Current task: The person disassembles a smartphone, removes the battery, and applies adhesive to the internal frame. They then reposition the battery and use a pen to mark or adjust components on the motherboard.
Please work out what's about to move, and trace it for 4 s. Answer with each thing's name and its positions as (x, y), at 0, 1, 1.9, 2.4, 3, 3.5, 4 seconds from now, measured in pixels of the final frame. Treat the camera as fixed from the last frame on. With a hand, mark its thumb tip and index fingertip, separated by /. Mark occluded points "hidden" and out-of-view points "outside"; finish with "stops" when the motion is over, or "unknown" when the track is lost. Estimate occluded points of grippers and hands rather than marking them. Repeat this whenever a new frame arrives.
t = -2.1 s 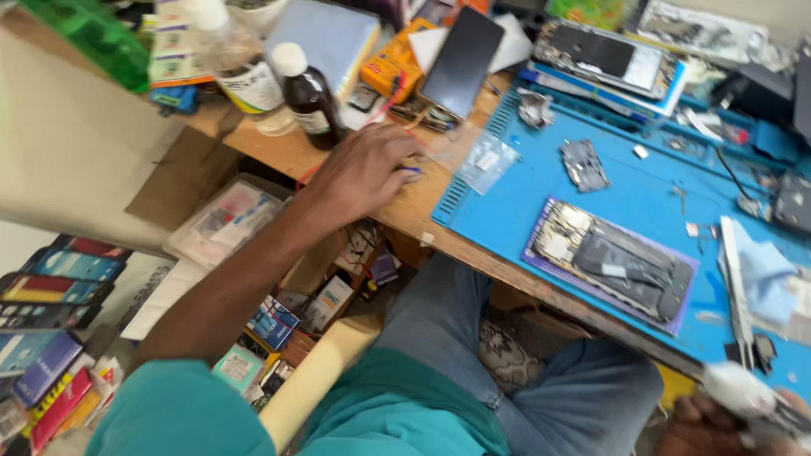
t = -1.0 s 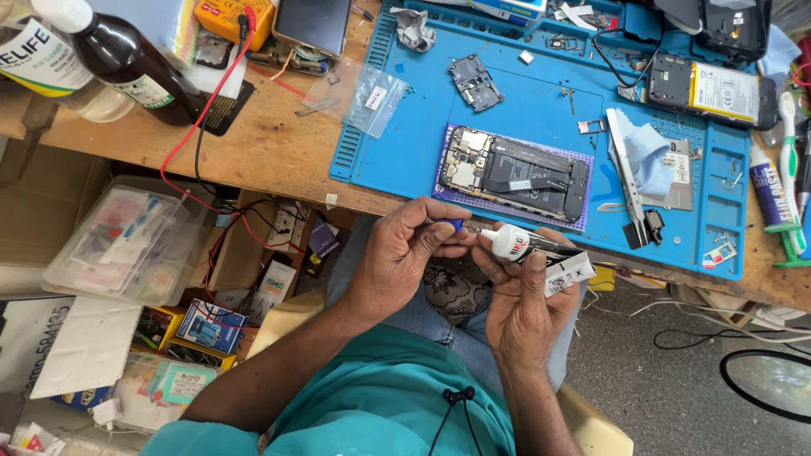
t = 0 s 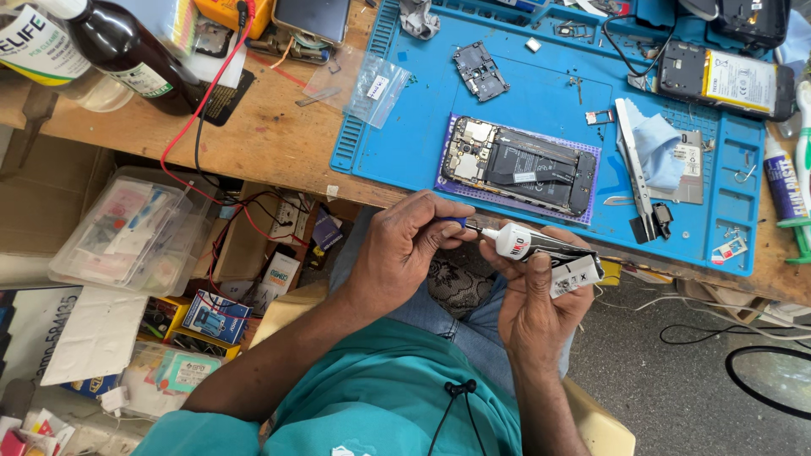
black and white glue tube: (542, 251) (398, 173) (260, 87) stops
small blue cap: (456, 223) hidden (219, 119) stops
opened smartphone with black battery: (520, 166) (520, 166) (520, 184) (530, 145) (524, 129) stops
left hand: (456, 222)/(468, 211) (382, 196)/(374, 185) (459, 226)/(491, 156) (501, 152)/(500, 129) (502, 137)/(502, 113) (501, 144)/(514, 118) (498, 146)/(513, 127)
right hand: (543, 257)/(547, 228) (504, 261)/(539, 209) (530, 229)/(542, 162) (545, 171)/(552, 134) (542, 147)/(540, 129) (544, 154)/(538, 132) (549, 159)/(544, 133)

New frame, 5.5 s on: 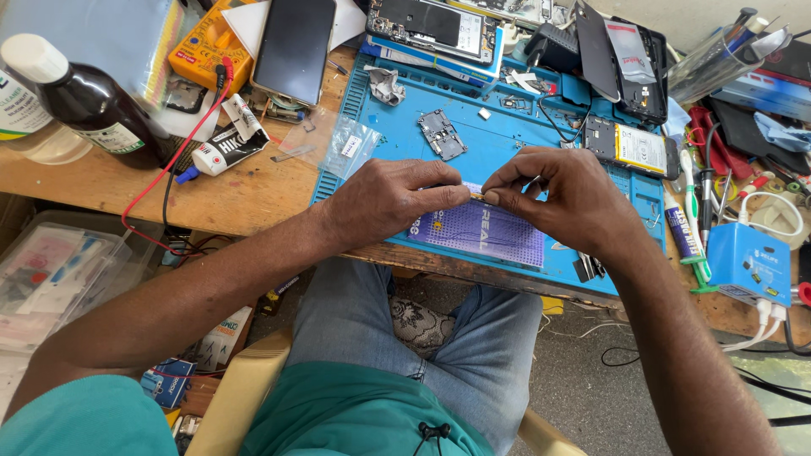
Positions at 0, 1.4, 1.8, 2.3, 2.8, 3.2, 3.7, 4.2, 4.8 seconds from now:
opened smartphone with black battery: (479, 198) (473, 187) (483, 186) (483, 188) (483, 189) (476, 193) (469, 213) stops
left hand: (443, 203)/(469, 192) (451, 189)/(464, 177) (445, 184)/(467, 175) (443, 191)/(466, 180) (449, 185)/(467, 174) (457, 198)/(457, 168) (437, 237)/(445, 209) (426, 248)/(429, 229) (422, 252)/(430, 228)
right hand: (492, 199)/(488, 188) (500, 207)/(482, 181) (501, 192)/(497, 176) (491, 192)/(490, 187) (482, 182)/(486, 185) (475, 193)/(484, 192) (476, 245)/(473, 228) (463, 267)/(454, 239) (471, 256)/(467, 236)

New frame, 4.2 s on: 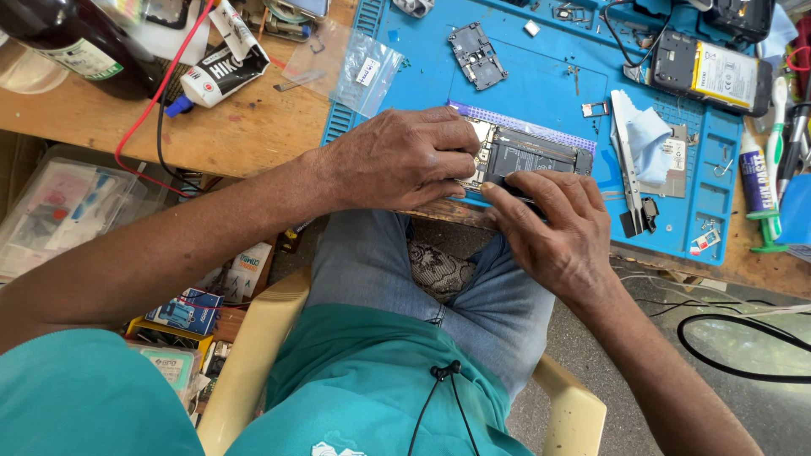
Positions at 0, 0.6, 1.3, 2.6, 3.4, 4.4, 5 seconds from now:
opened smartphone with black battery: (507, 158) (508, 158) (512, 155) (521, 145) (502, 164) (497, 157) (507, 161)
dark motherboard cover plate: (476, 57) (476, 57) (476, 57) (529, 115) (469, 149) (460, 153) (459, 152)
left hand: (457, 197)/(461, 176) (453, 202)/(463, 175) (459, 189)/(455, 177) (452, 110)/(450, 53) (443, 179)/(462, 107) (450, 175)/(469, 120) (456, 179)/(468, 121)
right hand: (496, 218)/(489, 188) (506, 207)/(504, 184) (497, 198)/(500, 187) (554, 100)/(553, 67) (483, 135)/(477, 111) (476, 188)/(490, 130) (649, 153)/(672, 119)

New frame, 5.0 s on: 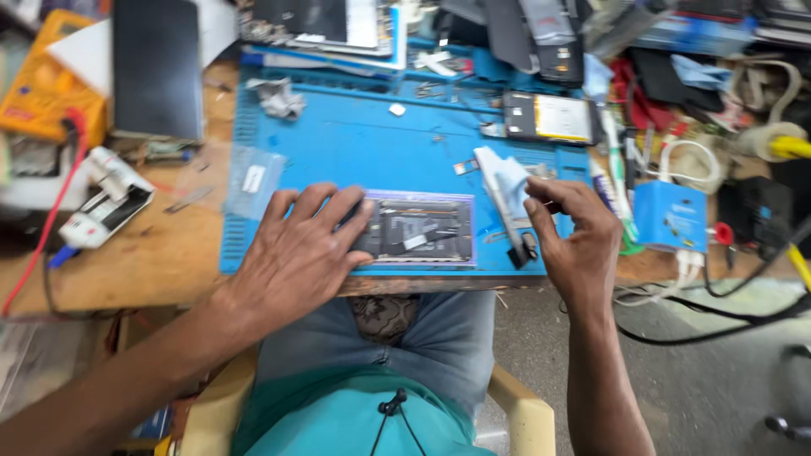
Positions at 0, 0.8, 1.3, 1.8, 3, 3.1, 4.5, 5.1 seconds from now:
opened smartphone with black battery: (408, 232) (405, 218) (402, 217) (429, 210) (424, 213) stops
dark motherboard cover plate: (366, 229) (358, 202) (369, 200) (380, 199) stops
pen-like precision screwdriver: hidden hidden hidden hidden (459, 203) (460, 204) (459, 204) (477, 200)
left hand: (366, 258)/(366, 205) (381, 305)/(369, 218) (384, 308)/(370, 222) (407, 303)/(387, 219) (368, 282)/(382, 231) (367, 279)/(383, 231) (392, 248)/(383, 237) (391, 246)/(379, 237)
right hand: (523, 203)/(531, 174) (680, 208)/(684, 192) (642, 152)/(647, 141) (558, 97)/(623, 34) (460, 194)/(502, 147) (459, 194)/(502, 147) (462, 198)/(505, 158) (490, 198)/(504, 169)

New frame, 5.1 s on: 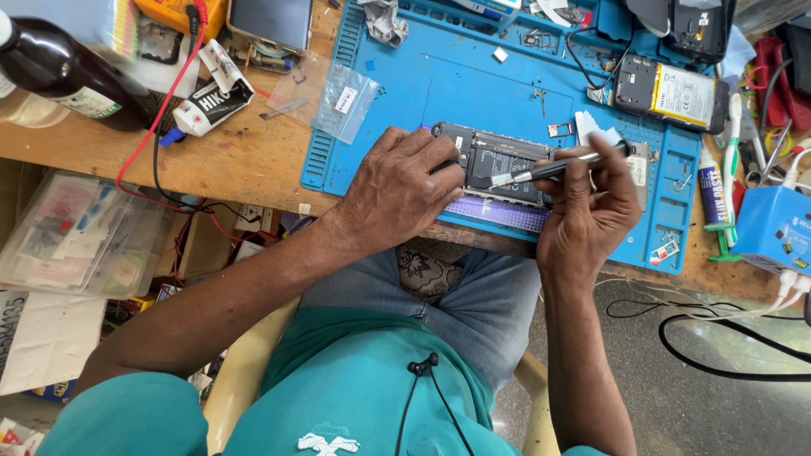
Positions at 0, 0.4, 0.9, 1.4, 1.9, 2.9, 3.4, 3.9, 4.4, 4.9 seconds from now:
pen-like precision screwdriver: (558, 166) (533, 169) (535, 169) (537, 169) (535, 172) (536, 172) (538, 175) (535, 176) (531, 174) (493, 168)
left hand: (458, 194)/(449, 182) (459, 195)/(452, 182) (458, 196)/(452, 182) (459, 195)/(453, 181) (459, 196)/(453, 182) (434, 204)/(453, 182) (423, 207)/(452, 184) (421, 214)/(451, 186) (423, 211)/(452, 186) (419, 203)/(449, 183)
right hand: (574, 165)/(595, 137) (542, 165)/(589, 123) (539, 167)/(601, 131) (546, 167)/(603, 134) (546, 170)/(603, 137) (539, 172)/(598, 139) (544, 173)/(603, 144) (539, 176)/(598, 147) (518, 179)/(577, 139) (476, 183)/(475, 142)

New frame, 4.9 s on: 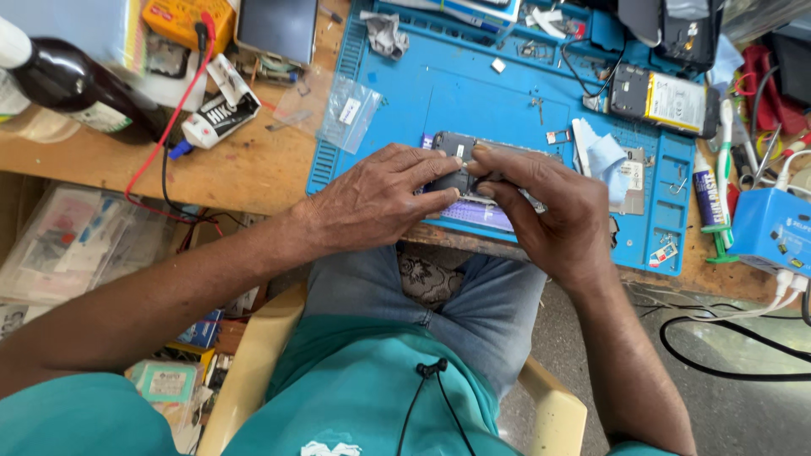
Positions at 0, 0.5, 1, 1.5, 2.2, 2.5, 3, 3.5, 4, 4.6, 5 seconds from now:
pen-like precision screwdriver: (497, 176) (505, 166) (501, 167) (493, 164) (539, 95) (444, 45) (454, 41) (556, 115) (543, 122) stops
left hand: (424, 211)/(453, 191) (460, 200)/(456, 179) (457, 200)/(464, 174) (456, 199)/(471, 165) (449, 220)/(460, 174) (450, 230)/(463, 170) (449, 233)/(464, 174) (446, 227)/(460, 178) (442, 224)/(455, 162) stops
right hand: (480, 191)/(480, 152) (490, 181)/(487, 132) (478, 175)/(500, 124) (472, 188)/(486, 130) (513, 98)/(589, 26) (436, 52)/outside (446, 48)/outside (548, 114)/(624, 68) (531, 127)/(602, 81) (527, 127)/(589, 83) (531, 130)/(594, 86)

